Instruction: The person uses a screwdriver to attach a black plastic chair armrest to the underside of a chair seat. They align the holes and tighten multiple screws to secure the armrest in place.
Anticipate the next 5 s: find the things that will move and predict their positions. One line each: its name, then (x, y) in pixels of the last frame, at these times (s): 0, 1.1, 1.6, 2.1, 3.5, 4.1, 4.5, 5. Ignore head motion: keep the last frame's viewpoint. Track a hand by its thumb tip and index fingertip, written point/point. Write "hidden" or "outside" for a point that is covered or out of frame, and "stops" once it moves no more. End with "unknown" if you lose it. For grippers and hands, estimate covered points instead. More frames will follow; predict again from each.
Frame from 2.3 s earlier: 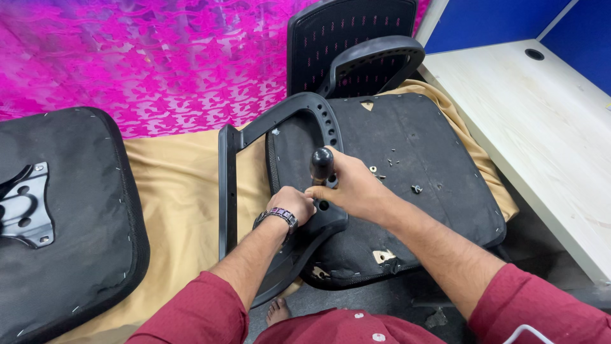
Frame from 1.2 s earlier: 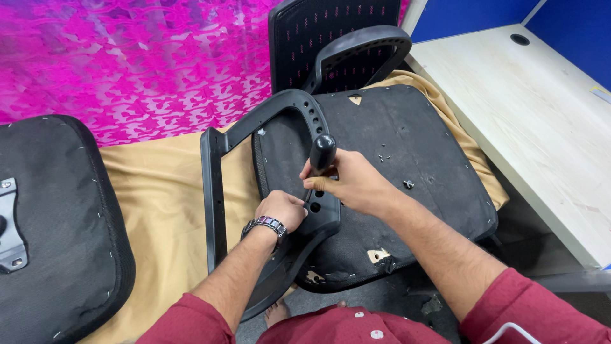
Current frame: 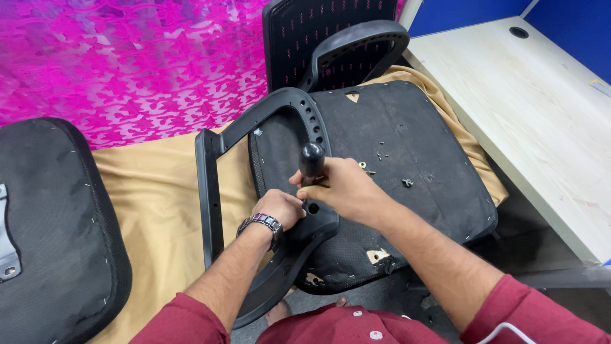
black-handled screwdriver: (310, 169) (314, 165) (316, 162) (296, 172) (304, 182) (338, 152) (357, 189) (340, 193)
black plastic loop armrest: (209, 205) (210, 211) (211, 212) (211, 213) (211, 213) (210, 213) (205, 216) (205, 227)
left hand: (303, 212)/(304, 205) (303, 212)/(301, 206) (302, 213)/(302, 206) (303, 213)/(302, 208) (302, 213)/(302, 211) (302, 214)/(301, 206) (305, 209)/(298, 192) (306, 190)/(299, 203)
right hand: (301, 194)/(300, 183) (302, 189)/(312, 176) (315, 183)/(307, 168) (293, 197)/(285, 181) (292, 208)/(303, 192) (315, 159)/(321, 159) (343, 198)/(341, 192) (318, 206)/(336, 189)

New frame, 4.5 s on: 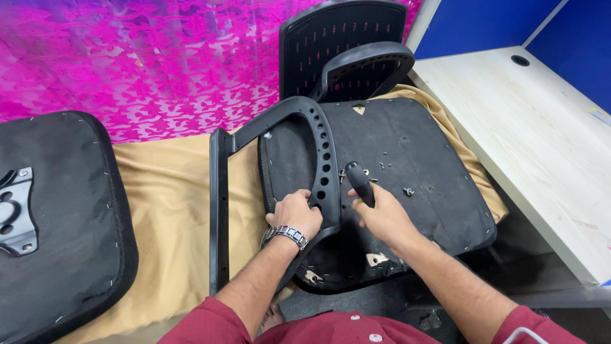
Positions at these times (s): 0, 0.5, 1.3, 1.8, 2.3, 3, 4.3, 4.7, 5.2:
black-handled screwdriver: (366, 193) (349, 196) (386, 210) (399, 206) (408, 186) (401, 168) (348, 178) (349, 178) (371, 141)
black plastic loop armrest: (219, 210) (218, 220) (199, 191) (217, 167) (214, 175) (211, 173) (213, 169) stops
left hand: (314, 210)/(308, 194) (316, 192)/(308, 205) (315, 225)/(297, 188) (318, 237)/(306, 199) (329, 229)/(313, 199) (316, 199)/(320, 199) (343, 200)/(340, 197) (343, 200)/(339, 197) (341, 200)/(336, 195)
right hand: (352, 201)/(350, 195) (327, 207)/(345, 193) (373, 212)/(369, 209) (384, 206)/(382, 207) (393, 182)/(393, 181) (384, 163)/(386, 170) (338, 191)/(348, 185) (337, 191)/(346, 186) (366, 131)/(358, 143)

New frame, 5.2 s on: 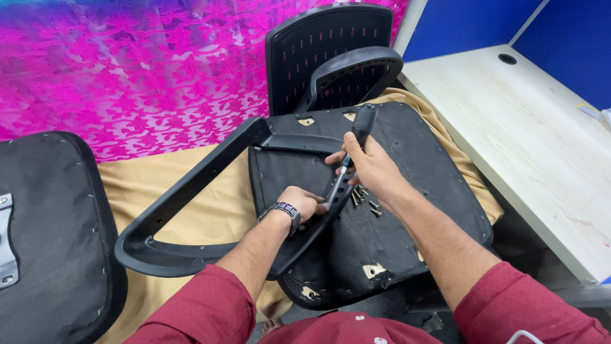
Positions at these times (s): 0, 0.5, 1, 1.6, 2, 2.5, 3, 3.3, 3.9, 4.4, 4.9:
black-handled screwdriver: (353, 146) (351, 147) (350, 146) (355, 146) (357, 145) (364, 145) (371, 142) (370, 143) (369, 143) (369, 143) (363, 144)
black plastic loop armrest: (194, 182) (193, 182) (194, 183) (196, 184) (200, 187) stops
left hand: (329, 207)/(324, 201) (329, 207)/(322, 201) (329, 207)/(323, 201) (328, 209)/(325, 197) (328, 207)/(325, 196) (323, 198)/(323, 194) stops
right hand: (347, 137)/(342, 149) (344, 139)/(341, 145) (340, 140)/(338, 145) (346, 139)/(343, 145) (347, 139)/(345, 145) (354, 138)/(352, 145) (367, 130)/(361, 139) (364, 132)/(358, 139) (361, 135)/(356, 141) (362, 134)/(356, 139) (352, 139)/(349, 144)

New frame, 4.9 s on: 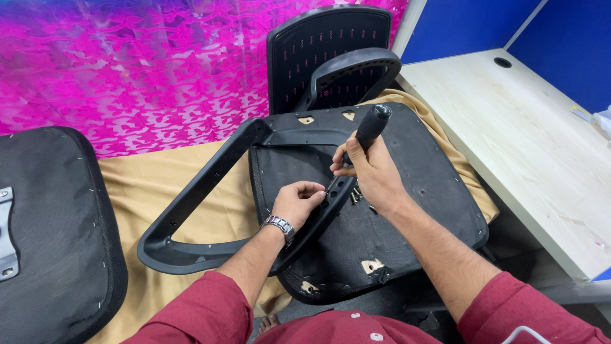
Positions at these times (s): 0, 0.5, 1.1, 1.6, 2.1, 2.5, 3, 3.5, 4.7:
black-handled screwdriver: (362, 142) (358, 144) (356, 143) (357, 143) (352, 144) (353, 144) (346, 145) (337, 143) (325, 146)
right hand: (351, 137)/(347, 142) (348, 140)/(345, 145) (346, 139)/(343, 145) (346, 137)/(344, 141) (341, 138)/(339, 144) (341, 139)/(340, 145) (334, 143)/(334, 150) (326, 154)/(322, 145) (320, 160)/(316, 145)

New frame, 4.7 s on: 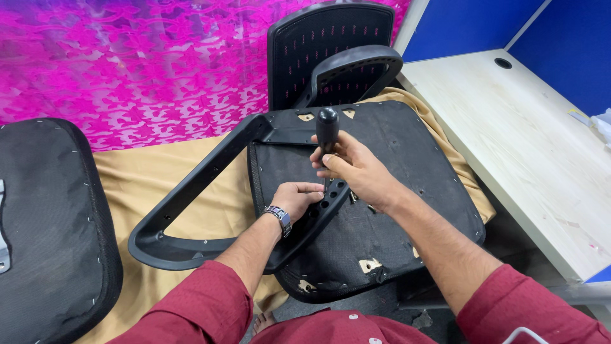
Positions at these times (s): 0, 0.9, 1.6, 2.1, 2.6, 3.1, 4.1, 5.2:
black-handled screwdriver: (327, 144) (327, 144) (328, 144) (325, 151) (329, 150) (344, 143) (331, 151) (330, 157)
left hand: (322, 195)/(325, 191) (321, 195)/(324, 189) (321, 195)/(323, 193) (322, 196)/(323, 195) (322, 194)/(323, 194) (321, 193)/(322, 192) (321, 194)/(320, 196) (321, 196)/(318, 201)
right hand: (321, 158)/(316, 143) (319, 160)/(317, 146) (321, 160)/(314, 146) (318, 167)/(318, 151) (315, 166)/(322, 152) (326, 160)/(329, 146) (322, 167)/(319, 157) (316, 175)/(323, 159)

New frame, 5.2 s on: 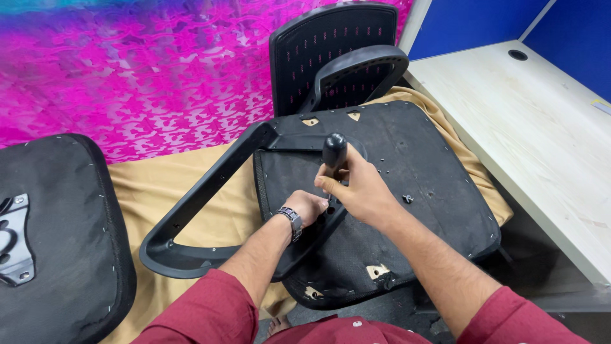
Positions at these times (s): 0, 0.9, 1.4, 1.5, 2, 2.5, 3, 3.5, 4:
black-handled screwdriver: (332, 163) (332, 160) (343, 155) (340, 154) (334, 159) (339, 161) (334, 158) (333, 162) (341, 156)
right hand: (319, 182)/(326, 165) (320, 177)/(326, 164) (324, 173)/(332, 159) (326, 168)/(326, 153) (322, 174)/(318, 163) (327, 181)/(323, 169) (325, 177)/(325, 163) (320, 181)/(323, 170) (331, 174)/(330, 163)

